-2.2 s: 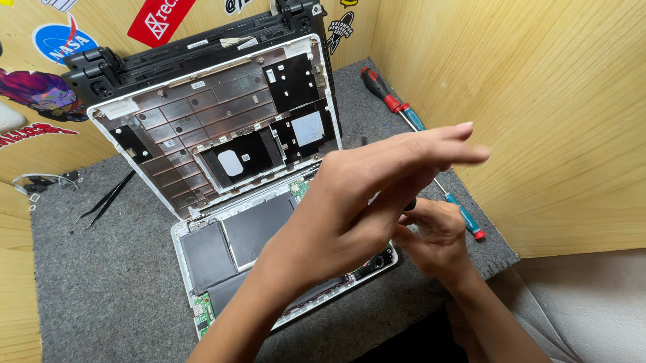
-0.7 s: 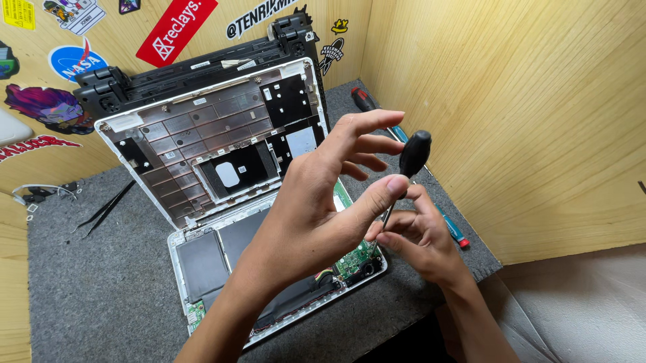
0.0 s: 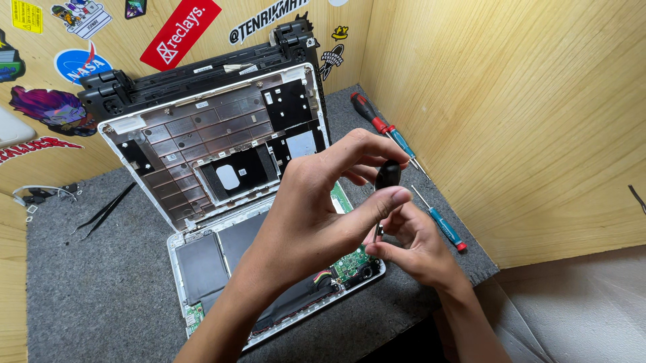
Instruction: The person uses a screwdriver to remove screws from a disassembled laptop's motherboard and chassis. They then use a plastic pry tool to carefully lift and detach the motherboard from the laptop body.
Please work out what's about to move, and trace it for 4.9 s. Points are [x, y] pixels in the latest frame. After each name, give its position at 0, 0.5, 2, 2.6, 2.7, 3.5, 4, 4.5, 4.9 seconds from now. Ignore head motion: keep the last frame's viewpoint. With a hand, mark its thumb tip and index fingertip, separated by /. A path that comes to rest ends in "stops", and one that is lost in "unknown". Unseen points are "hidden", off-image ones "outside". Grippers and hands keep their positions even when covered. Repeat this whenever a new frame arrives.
black-handled screwdriver: [387, 188] [391, 204] [422, 180] [488, 180] [494, 190] [488, 252] [467, 226] [458, 241] [452, 242]
left hand: [406, 195]/[405, 167] [400, 178]/[406, 138] [368, 179]/[374, 185] [369, 250]/[368, 254] [375, 253]/[374, 254] [369, 183]/[368, 185] [317, 140]/[324, 138] [271, 145]/[270, 146] [364, 199]/[377, 188]
right hand: [364, 248]/[382, 230] [367, 249]/[380, 213] [381, 233]/[380, 229] [410, 204]/[410, 199] [410, 201]/[412, 197] [418, 197]/[413, 200] [409, 194]/[399, 190] [405, 193]/[396, 189] [400, 194]/[390, 190]

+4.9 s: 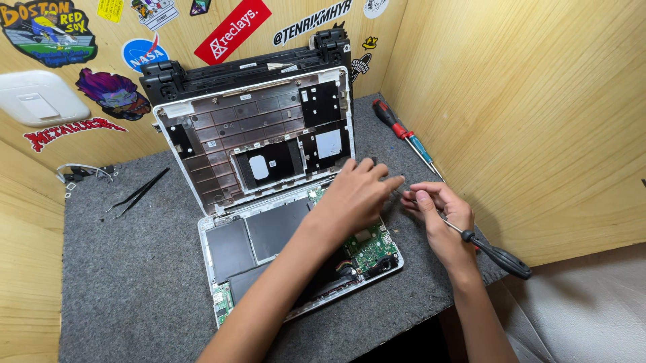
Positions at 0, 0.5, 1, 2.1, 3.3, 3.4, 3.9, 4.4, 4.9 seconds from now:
black-handled screwdriver: [469, 236] [472, 241] [477, 243] [460, 202] [381, 165] [377, 170] [379, 153] [365, 159] [365, 158]
left hand: [387, 193]/[399, 183] [387, 201]/[393, 183] [390, 198]/[392, 188] [370, 231]/[375, 214] [357, 266]/[352, 257] [356, 267]/[351, 260] [348, 268]/[341, 270] [337, 266]/[339, 271] [341, 264]/[337, 272]
right hand: [420, 190]/[411, 186] [426, 190]/[417, 187] [417, 201]/[422, 191] [383, 217]/[385, 191] [373, 179]/[369, 165] [370, 181]/[367, 168] [372, 160]/[368, 153] [355, 162]/[355, 159] [356, 162]/[357, 159]

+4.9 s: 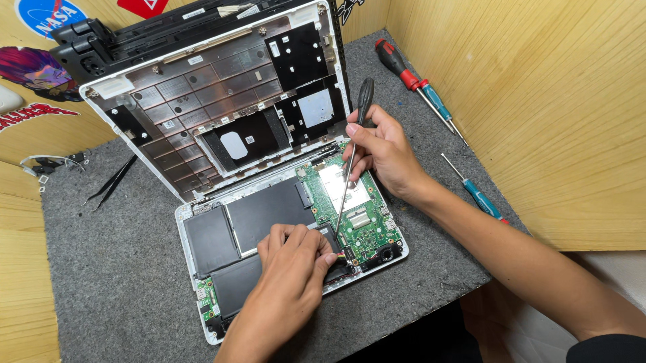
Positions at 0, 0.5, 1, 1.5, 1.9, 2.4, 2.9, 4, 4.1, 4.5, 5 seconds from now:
black-handled screwdriver: [360, 121] [398, 108] [387, 191] [379, 199] [381, 200] [382, 202] [374, 223] [339, 252] [342, 240] [337, 226] [334, 226]
left hand: [331, 255]/[328, 263] [343, 256]/[332, 256] [336, 251]/[340, 252] [331, 247]/[336, 249] [347, 253]/[357, 234] [358, 256]/[360, 248] [358, 259]/[365, 255] [363, 260]/[358, 258] [359, 261]/[370, 255] [362, 253]/[348, 240] [348, 249]/[345, 238]
right hand: [347, 127]/[351, 123] [382, 119]/[385, 98] [379, 203]/[373, 169] [368, 214]/[366, 179] [368, 214]/[366, 178] [376, 217]/[358, 182] [363, 253]/[352, 220] [350, 265]/[331, 249] [355, 237]/[326, 243] [320, 250]/[303, 231] [323, 255]/[332, 251]

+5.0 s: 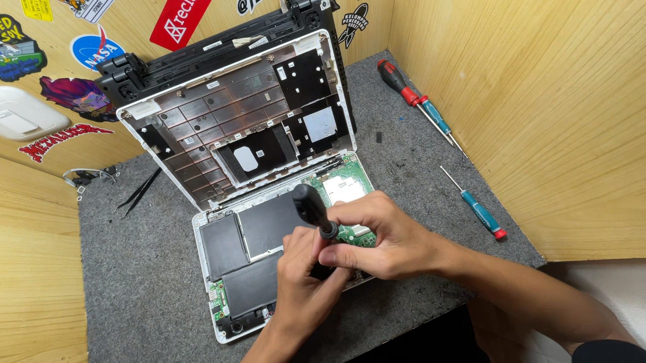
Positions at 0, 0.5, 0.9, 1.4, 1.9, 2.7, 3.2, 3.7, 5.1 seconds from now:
black-handled screwdriver: [328, 230] [320, 269] [332, 267] [324, 262] [358, 249] [369, 206] [369, 207] [384, 190] [411, 104]
left hand: [346, 255]/[343, 243] [355, 264]/[339, 270] [357, 268]/[352, 261] [365, 270]/[330, 274] [360, 267]/[338, 274] [349, 265]/[359, 263] [347, 262]/[356, 263] [358, 272]/[360, 254] [391, 269]/[387, 246]
right hand: [318, 256]/[327, 253] [329, 279]/[322, 271] [339, 283]/[331, 274] [331, 274]/[329, 266] [333, 276]/[340, 271] [339, 223]/[328, 233] [337, 224]/[329, 233] [352, 204]/[341, 216] [418, 132]/[406, 127]

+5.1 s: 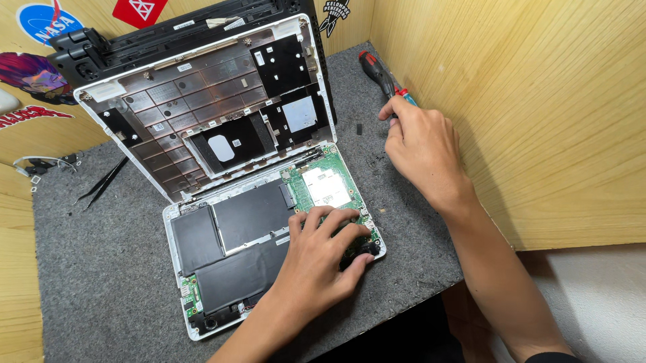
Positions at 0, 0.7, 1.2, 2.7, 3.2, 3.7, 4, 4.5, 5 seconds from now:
black-handled screwdriver: [392, 95] [399, 92] [392, 92] [420, 79] [398, 96] [365, 144] [359, 146] stops
left hand: [369, 259]/[366, 236] [363, 251]/[358, 256] [359, 250]/[359, 249] [361, 272]/[355, 247] [362, 270]/[357, 247] [323, 254]/[323, 247] [330, 258]/[336, 252] [341, 247]/[340, 251] [340, 261]/[344, 259]
right hand: [398, 123]/[386, 118] [401, 115]/[390, 110] [399, 116]/[384, 111] [411, 94]/[398, 96] [390, 113]/[380, 114] [361, 155]/[375, 125] [353, 155]/[366, 128] stops

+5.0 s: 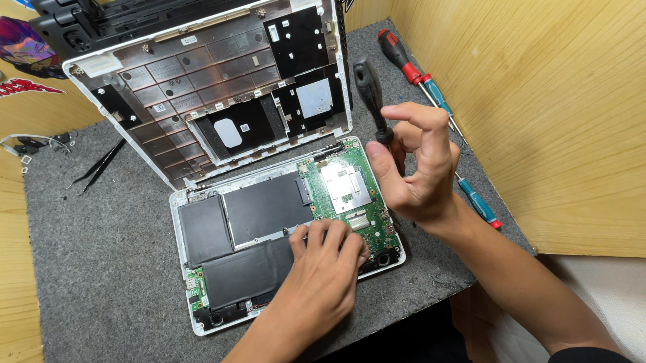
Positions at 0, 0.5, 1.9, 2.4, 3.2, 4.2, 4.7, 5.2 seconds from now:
black-handled screwdriver: [385, 135] [395, 131] [376, 227] [368, 226] [376, 239] [375, 236] [382, 242] [386, 239]
left hand: [354, 259]/[358, 257] [375, 277]/[361, 263] [359, 277]/[348, 225] [360, 282]/[347, 225] [366, 280]/[339, 235] [366, 274]/[343, 233] [368, 278]/[344, 228] [362, 276]/[344, 227]
right hand: [376, 145]/[393, 114] [385, 139]/[407, 110] [364, 263]/[369, 261] [366, 267]/[371, 261] [366, 262]/[362, 257] [367, 265]/[363, 255] [369, 264]/[361, 254] [366, 265]/[367, 255]

